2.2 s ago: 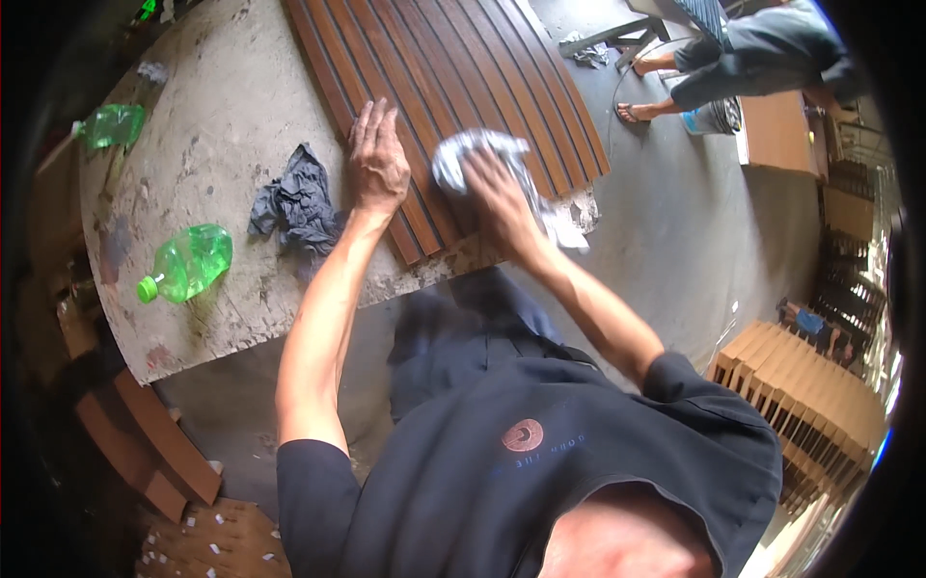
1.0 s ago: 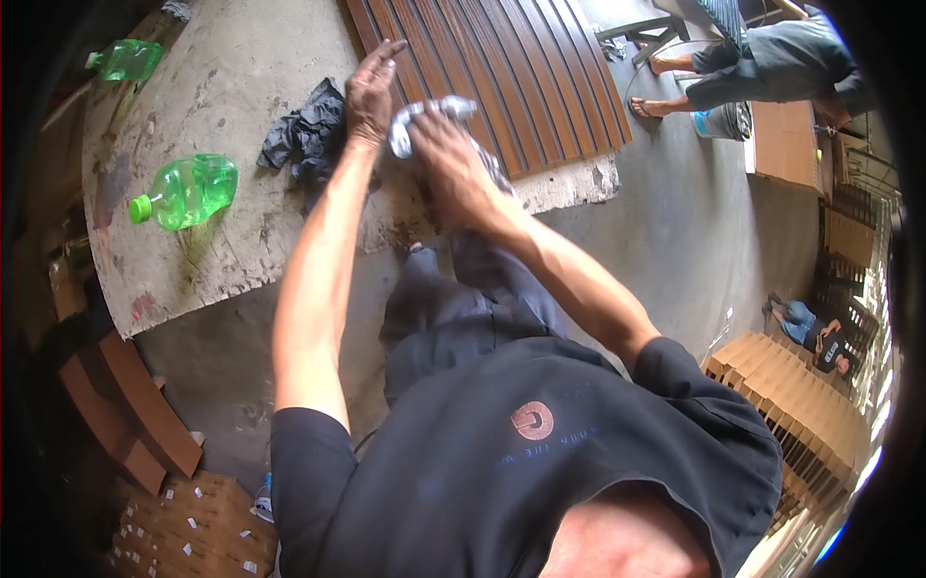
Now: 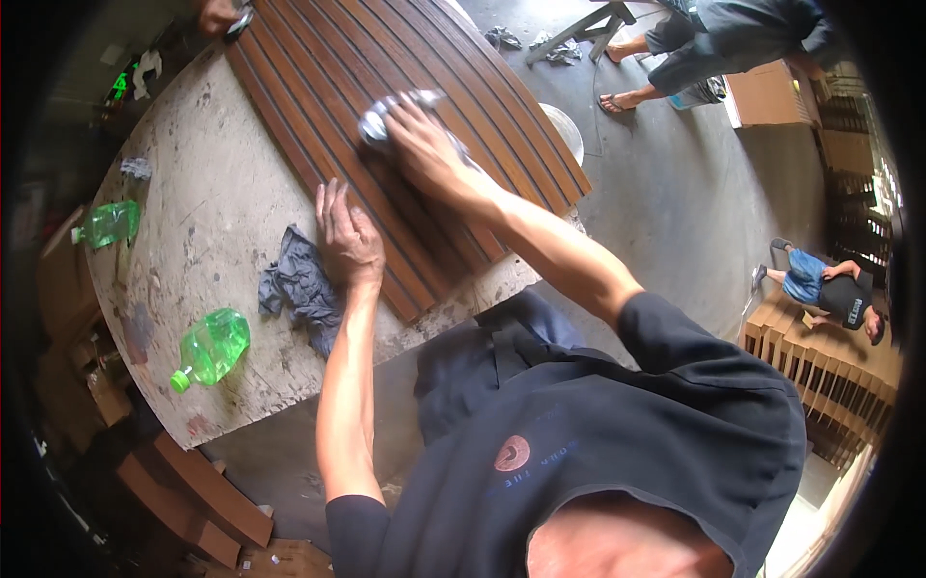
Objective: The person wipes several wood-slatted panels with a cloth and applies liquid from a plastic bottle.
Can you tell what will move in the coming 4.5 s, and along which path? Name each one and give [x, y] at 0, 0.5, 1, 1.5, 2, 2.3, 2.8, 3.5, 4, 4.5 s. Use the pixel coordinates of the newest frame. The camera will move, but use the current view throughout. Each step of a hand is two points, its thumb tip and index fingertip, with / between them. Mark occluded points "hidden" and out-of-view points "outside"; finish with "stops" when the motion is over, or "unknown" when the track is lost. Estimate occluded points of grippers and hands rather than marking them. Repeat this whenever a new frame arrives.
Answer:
white cloth: [402, 118] [447, 135] [511, 177] [528, 167] [457, 64] [514, 136] [519, 187] [522, 177] [471, 251] [322, 197]
left hand: [353, 206]/[346, 181] [344, 217]/[338, 194] [345, 219]/[337, 197] [345, 214]/[336, 196] [343, 216]/[332, 198] [346, 217]/[333, 199] [346, 216]/[337, 197] [346, 216]/[339, 194] [329, 219]/[310, 203] [310, 261]/[305, 240]
right hand: [406, 152]/[391, 117] [448, 165]/[437, 130] [500, 199]/[494, 163] [517, 185]/[513, 151] [462, 89]/[457, 60] [515, 151]/[510, 117] [507, 201]/[496, 167] [518, 191]/[510, 160] [467, 262]/[450, 235] [341, 223]/[311, 204]

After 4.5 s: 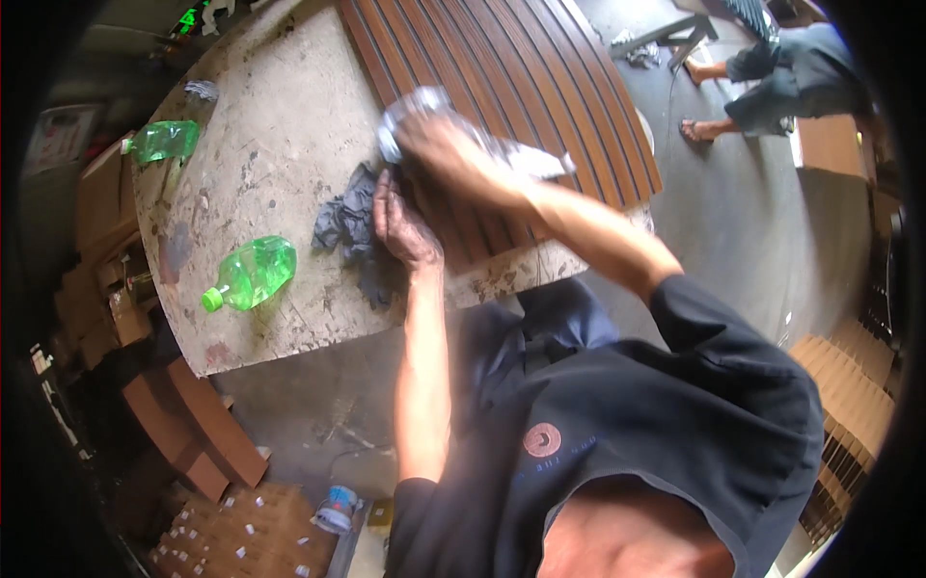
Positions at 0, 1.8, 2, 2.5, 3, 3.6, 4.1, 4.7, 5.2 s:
white cloth: [422, 123] [656, 147] [607, 64] [659, 165] [587, 35] [686, 253] [667, 288] [651, 238] [606, 195]
green plastic bottle: [253, 275] [253, 275] [253, 275] [253, 275] [253, 275] [253, 275] [256, 260] [304, 238] [570, 233]
left hand: [393, 185]/[391, 163] [497, 182]/[482, 145] [492, 200]/[469, 159] [512, 191]/[482, 149] [509, 194]/[487, 152] [445, 229]/[440, 209] [282, 260]/[240, 269] [312, 231]/[287, 206] [497, 223]/[497, 211]
right hand: [435, 155]/[410, 126] [673, 154]/[669, 137] [617, 68]/[609, 62] [662, 182]/[673, 150] [596, 47]/[595, 37] [710, 243]/[699, 230] [693, 281]/[690, 265] [681, 234]/[674, 218] [632, 185]/[631, 170]

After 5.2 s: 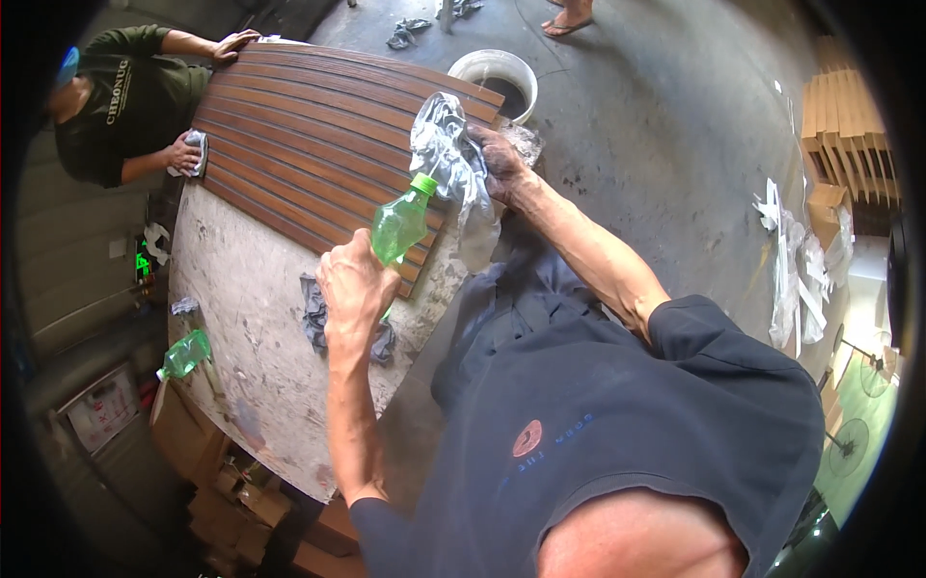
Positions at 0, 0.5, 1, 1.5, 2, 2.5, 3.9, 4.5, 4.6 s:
white cloth: [449, 159] [452, 153] [453, 150] [479, 110] [448, 87] [455, 111] [449, 97] [513, 89] [542, 95]
green plastic bottle: [401, 224] [411, 198] [423, 184] [302, 276] [278, 367] [296, 380] [281, 366] stops
left hand: [379, 256]/[373, 249] [374, 230]/[366, 223] [384, 217]/[376, 208] [316, 271]/[289, 265] [290, 353]/[278, 353] [300, 352]/[300, 357] [311, 403]/[307, 412] unknown
right hand: [462, 130]/[443, 125] [463, 126]/[447, 121] [466, 131]/[449, 129] [482, 135]/[467, 109] [453, 90]/[428, 71] [454, 127]/[434, 104] [449, 114]/[428, 88] [522, 79]/[510, 64] [543, 75]/[532, 60]

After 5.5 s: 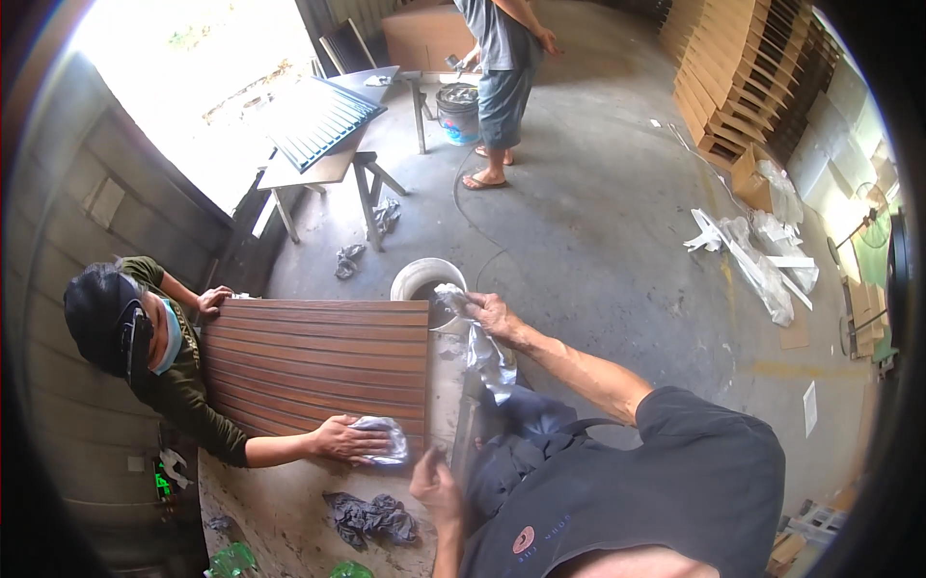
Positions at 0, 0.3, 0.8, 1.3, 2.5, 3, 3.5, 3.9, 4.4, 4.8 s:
white cloth: [475, 329] [435, 320] [441, 335] [450, 363] [493, 306] [424, 329] [343, 344] [354, 349] [350, 360] [400, 369]
left hand: [436, 461]/[435, 448] [397, 464]/[393, 449] [385, 484]/[381, 475] [397, 483]/[390, 468] [409, 477]/[385, 477] [412, 490]/[388, 496] [415, 475]/[388, 482] [423, 486]/[394, 494] [419, 488]/[390, 494] [415, 483]/[389, 492]
right hand: [460, 309]/[450, 299] [421, 300]/[415, 293] [427, 315]/[422, 307] [436, 333]/[428, 324] [483, 275]/[475, 276] [420, 320]/[405, 318] [348, 357]/[324, 347] [362, 367]/[337, 354] [368, 376]/[341, 361] [413, 377]/[382, 368]

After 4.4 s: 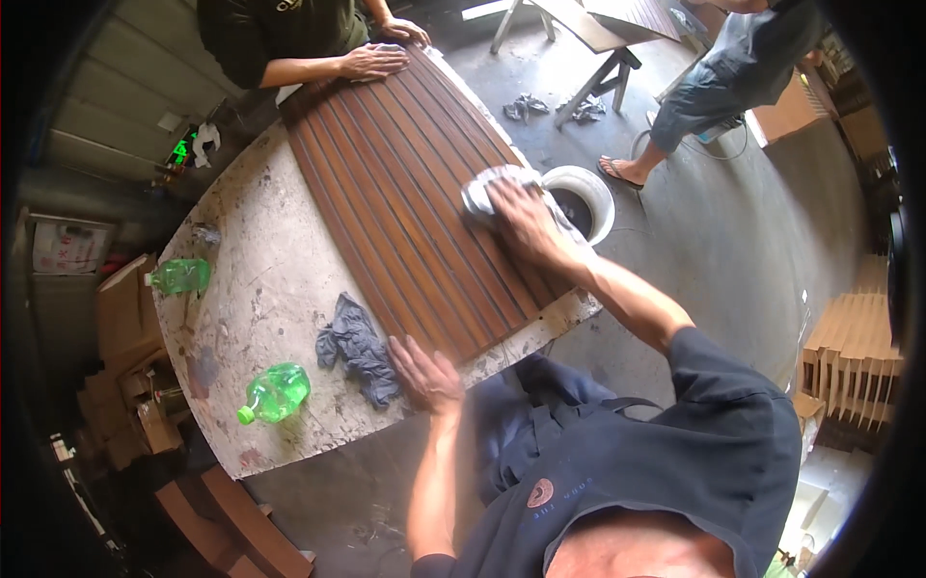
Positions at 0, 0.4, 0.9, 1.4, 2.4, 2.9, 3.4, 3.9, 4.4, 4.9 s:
white cloth: [501, 192] [541, 244] [488, 291] [454, 311] [493, 269] [491, 260] [514, 167] [608, 328] [568, 382] [521, 399]
left hand: [436, 353]/[408, 336] [439, 348]/[409, 333] [441, 342]/[411, 328] [443, 367]/[410, 355] [443, 372]/[411, 350] [427, 344]/[394, 330] [430, 343]/[402, 330] [437, 335]/[417, 315] [421, 425]/[411, 405] [385, 369]/[342, 344]
right hand: [500, 220]/[492, 184] [536, 263]/[524, 230] [485, 322]/[456, 295] [445, 352]/[414, 328] [486, 307]/[466, 276] [494, 281]/[468, 251] [521, 182]/[506, 155] [630, 333]/[626, 327] [580, 396]/[575, 386] [530, 410]/[522, 402]

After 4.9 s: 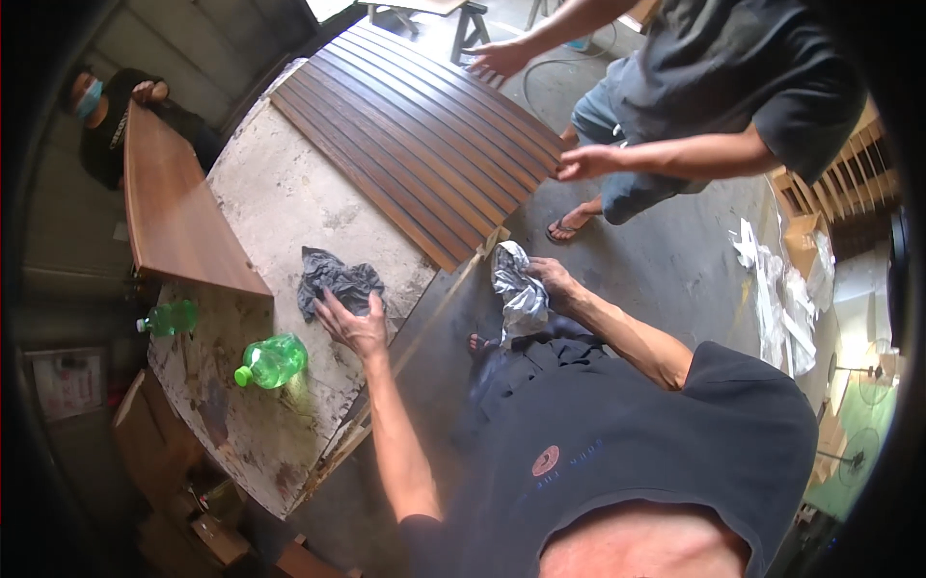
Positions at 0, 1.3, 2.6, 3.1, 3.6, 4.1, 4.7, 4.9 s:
white cloth: [518, 289] [373, 264] stops
dark gray rag: [339, 283] [437, 283] [455, 89] [442, 108] [440, 107] [450, 118] [355, 96] [378, 143]
left hand: [371, 295]/[324, 287] [471, 340]/[431, 311] [447, 184]/[427, 176] [446, 181]/[430, 174] [445, 183]/[433, 170] [465, 206]/[438, 192] [458, 202]/[424, 209] [463, 198]/[427, 203]
right hand: [520, 269]/[509, 267] [452, 295]/[440, 298] [479, 131]/[466, 103] [460, 135]/[452, 98] [458, 136]/[445, 104] [481, 150]/[465, 125] [367, 118]/[353, 108] [416, 150]/[389, 146]

